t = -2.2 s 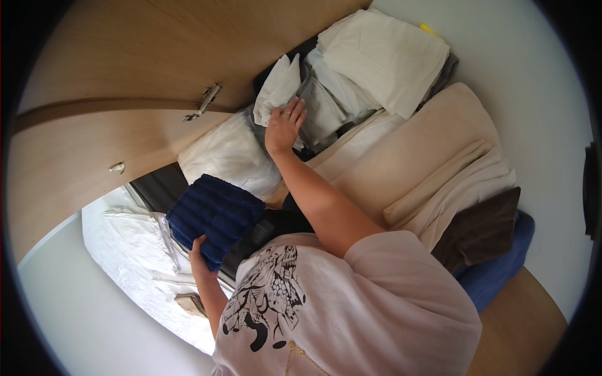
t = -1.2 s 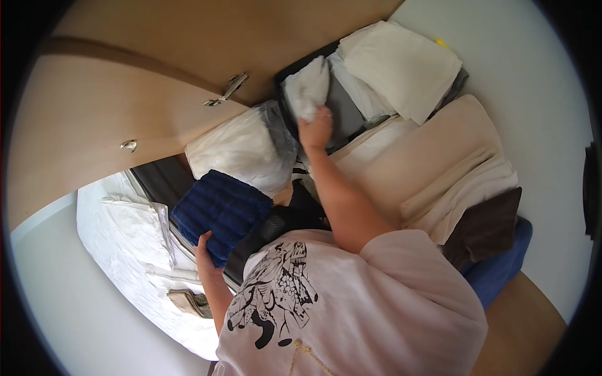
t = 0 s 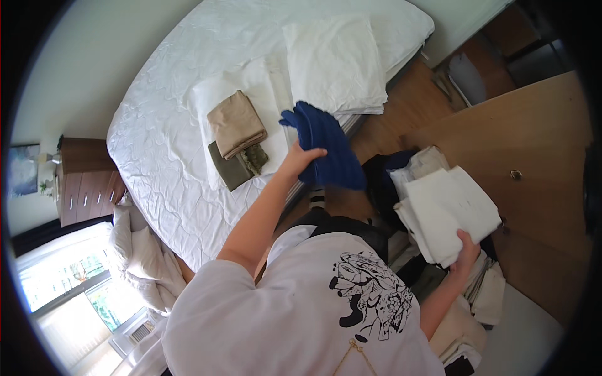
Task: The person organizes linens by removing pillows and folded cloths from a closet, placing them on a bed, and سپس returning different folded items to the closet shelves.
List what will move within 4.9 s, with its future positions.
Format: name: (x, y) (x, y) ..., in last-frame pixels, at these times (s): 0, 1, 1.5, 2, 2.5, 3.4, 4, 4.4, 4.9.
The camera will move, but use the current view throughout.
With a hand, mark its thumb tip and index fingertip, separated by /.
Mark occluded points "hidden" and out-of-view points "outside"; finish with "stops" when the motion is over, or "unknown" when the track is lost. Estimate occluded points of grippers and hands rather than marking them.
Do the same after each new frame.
navy blue ribbed towel: (326, 148) (328, 84) stops
white folded cloth with button: (435, 222) (328, 141) (315, 124) (326, 143) (341, 138) (332, 153) (243, 111) (241, 116) (231, 77)
plain white folded pillowcase: (453, 211) (336, 133) (339, 120) (410, 139) (363, 127) (381, 144) (420, 172) (425, 186) (422, 180)
tan folded cloth: (236, 123) (236, 123) (236, 123) (236, 123) (236, 123) (236, 123) (246, 137) (251, 144) (230, 102)
left hand: (325, 150)/(321, 137) (301, 117)/(337, 112) (297, 124)/(337, 118) (265, 127)/(306, 113) (333, 140)/(352, 138) (282, 136)/(311, 124) (188, 110)/(207, 97) (230, 136)/(229, 143) (206, 89)/(204, 86)
right hand: (461, 231)/(467, 220) (352, 170)/(363, 142) (319, 154)/(338, 122) (445, 152)/(438, 118) (359, 139)/(369, 132) (391, 161)/(385, 138) (436, 180)/(437, 161) (440, 193)/(442, 175) (437, 189)/(438, 170)

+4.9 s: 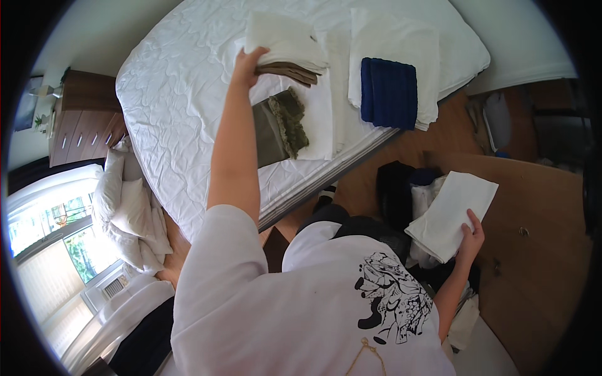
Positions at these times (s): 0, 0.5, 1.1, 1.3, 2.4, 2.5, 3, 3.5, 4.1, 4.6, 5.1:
white folded cloth with button: (285, 42) (274, 54) stops
plain white folded pillowcase: (452, 214) (451, 215) (448, 202) (442, 193) (448, 211) (458, 222) (470, 256) (467, 271) (470, 266) (471, 265) (474, 229)
tan folded cloth: (287, 71) (264, 93) hidden hidden hidden hidden hidden hidden hidden hidden hidden
olive green fringed cloth: (279, 127) (275, 129) (269, 113) (291, 111) stops
small white folded towel: hidden hidden hidden hidden outside outside outside (432, 372) (432, 373) (438, 370) (433, 375)
left hand: (267, 48)/(261, 43) (265, 134)/(256, 138) (247, 117)/(229, 106) (356, 117)/(357, 115) (462, 227)/(464, 213) (470, 241)/(473, 228) (482, 271)/(483, 263) (482, 285)/(485, 278) (485, 280)/(487, 274) (486, 281)/(488, 274) (490, 247)/(490, 240)
right hand: (463, 227)/(469, 211) (461, 226)/(467, 211) (460, 218)/(469, 200) (465, 222)/(479, 198) (451, 353)/(458, 357) (437, 364)/(444, 373) outside (416, 362)/(423, 374) outside (420, 358)/(430, 373) (418, 370)/outside

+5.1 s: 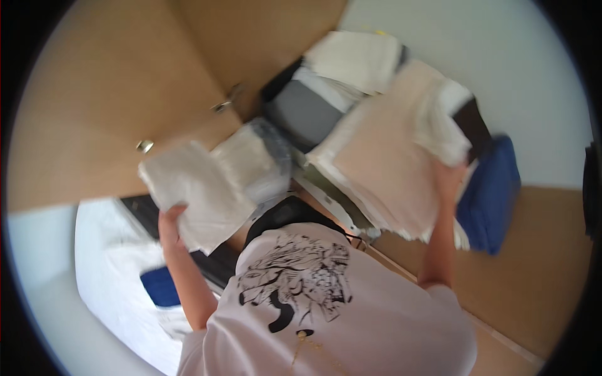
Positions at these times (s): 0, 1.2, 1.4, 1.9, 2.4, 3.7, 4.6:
plain white folded pillowcase: (196, 195) (213, 250) (252, 276) (219, 326) stops
cream folded cloth: (429, 120) (218, 213) (201, 278) (183, 264) (200, 332) (198, 291) (115, 294)
small white folded towel: (451, 120) (167, 216) (175, 288) (152, 278) (175, 337) (173, 274) (166, 231)
dark brown folded cloth: (473, 127) (205, 261) (168, 276) (166, 308) (166, 331) (154, 274) hidden
left hand: (184, 207)/(184, 189) (199, 291)/(192, 270) (202, 294)/(192, 272) (210, 345)/(202, 342) (182, 333)/(181, 315) (195, 300)/(187, 277) (125, 310)/(122, 297)
right hand: (439, 155)/(456, 146) (243, 241)/(234, 211) (229, 284)/(212, 267) (188, 272)/(179, 254) (222, 338)/(192, 330) (192, 258)/(186, 243) (183, 206)/(185, 203)

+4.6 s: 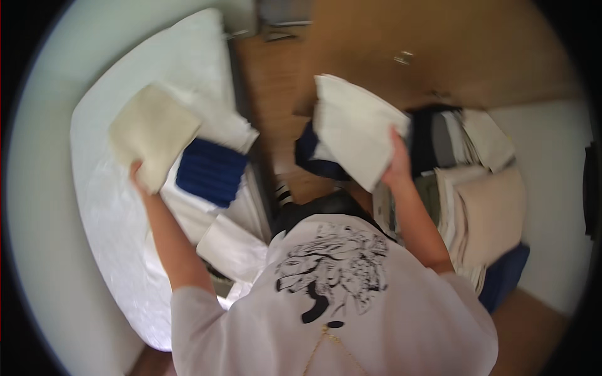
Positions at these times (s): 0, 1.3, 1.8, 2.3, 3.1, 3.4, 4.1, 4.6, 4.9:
navy blue ribbed towel: (212, 172) (199, 173) (181, 159) (172, 165) (195, 200) (189, 200) (231, 190) (301, 145) (313, 138)
cream folded cloth: (153, 132) (173, 132) stops
small white folded towel: (357, 127) (200, 158) (193, 123) (158, 20) (189, 58) stops
dark brown folded cloth: hidden (239, 129) (183, 115) (183, 7) (205, 34) (214, 60) (253, 136) (247, 157) (243, 170)
left hand: (144, 160)/(151, 144) (209, 170)/(208, 159) (179, 165)/(177, 158) (170, 178)/(167, 180) (189, 215)/(191, 219) (187, 211)/(185, 211) (209, 227)/(212, 216) (244, 263)/(247, 271) (243, 262)/(240, 258)
right hand: (395, 127)/(377, 124) (247, 177)/(239, 152) (213, 118)/(205, 107) (185, 19)/(176, 16) (202, 37)/(199, 27) (190, 40)/(190, 39) (246, 186)/(229, 171) (323, 151)/(322, 127) (338, 148)/(335, 122)

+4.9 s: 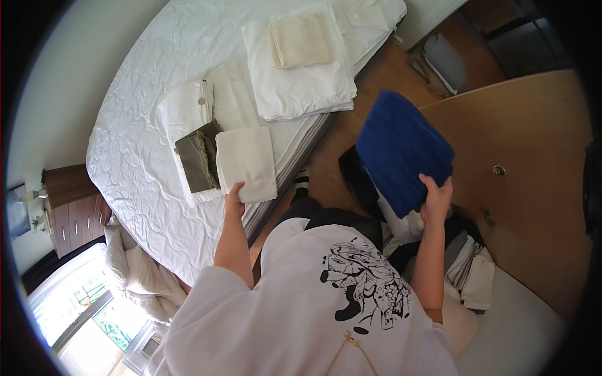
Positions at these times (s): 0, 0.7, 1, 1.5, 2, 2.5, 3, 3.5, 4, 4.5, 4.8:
navy blue ribbed towel: (404, 152) (267, 134) (270, 154) (260, 157) (359, 144) (430, 341) (445, 358) stops
plain white folded pillowcase: (246, 164) (244, 144) (230, 141) (230, 182) (326, 171) (410, 369) hidden hidden hidden hidden hidden
dark brown folded cloth: (331, 119) (302, 132) (279, 129) (311, 17) (306, 42) stops
gray folded cloth: (454, 251) (454, 251) (454, 251) (454, 251) (454, 251) (454, 251) (454, 251) (454, 251) (461, 250) (461, 249) (474, 244)
left hand: (243, 183)/(240, 179) (267, 162)/(261, 144) (260, 157)/(252, 141) (234, 170)/(227, 154) (323, 146)/(331, 125) (409, 252)/(415, 250) (439, 258)/(439, 253) (436, 257)/(435, 251) (438, 254)/(433, 240) (436, 254)/(437, 238) (452, 272)/(451, 260)
right hand: (422, 174)/(433, 158) (279, 171)/(278, 145) (279, 132)/(279, 132) (295, 34)/(295, 25) (402, 156)/(379, 148) (443, 356)/(443, 356) (480, 312)/(487, 313) (430, 244)/(443, 241) (447, 255)/(448, 247) (450, 251)/(451, 247) (457, 253)/(459, 250)

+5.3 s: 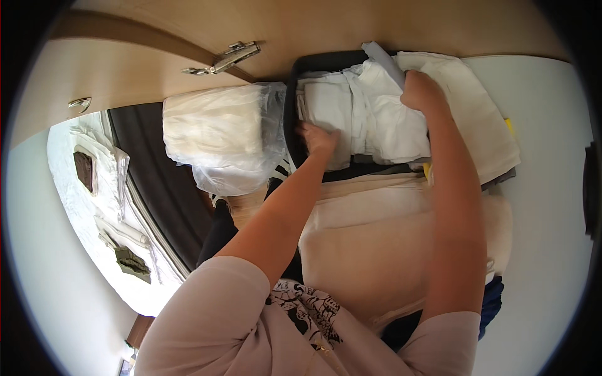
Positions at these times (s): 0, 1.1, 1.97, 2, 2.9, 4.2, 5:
gray folded cloth: (389, 68) (396, 68) (395, 69) (393, 69) (329, 112) stops
loosely folded white linen: (390, 118) (391, 114) (391, 114) (390, 114) (383, 111) (384, 105) (386, 100)
left hand: (334, 132)/(303, 122) (334, 120)/(325, 122) (316, 124)/(307, 125) (314, 123)/(305, 124) (355, 151)/(370, 144) (354, 160)/(363, 151) (370, 136)/(375, 132)
right hand: (411, 97)/(410, 87) (413, 100)/(414, 87) (413, 98)/(413, 87) (411, 98)/(411, 86) (418, 145)/(422, 96) (401, 153)/(383, 131) (397, 152)/(385, 144)

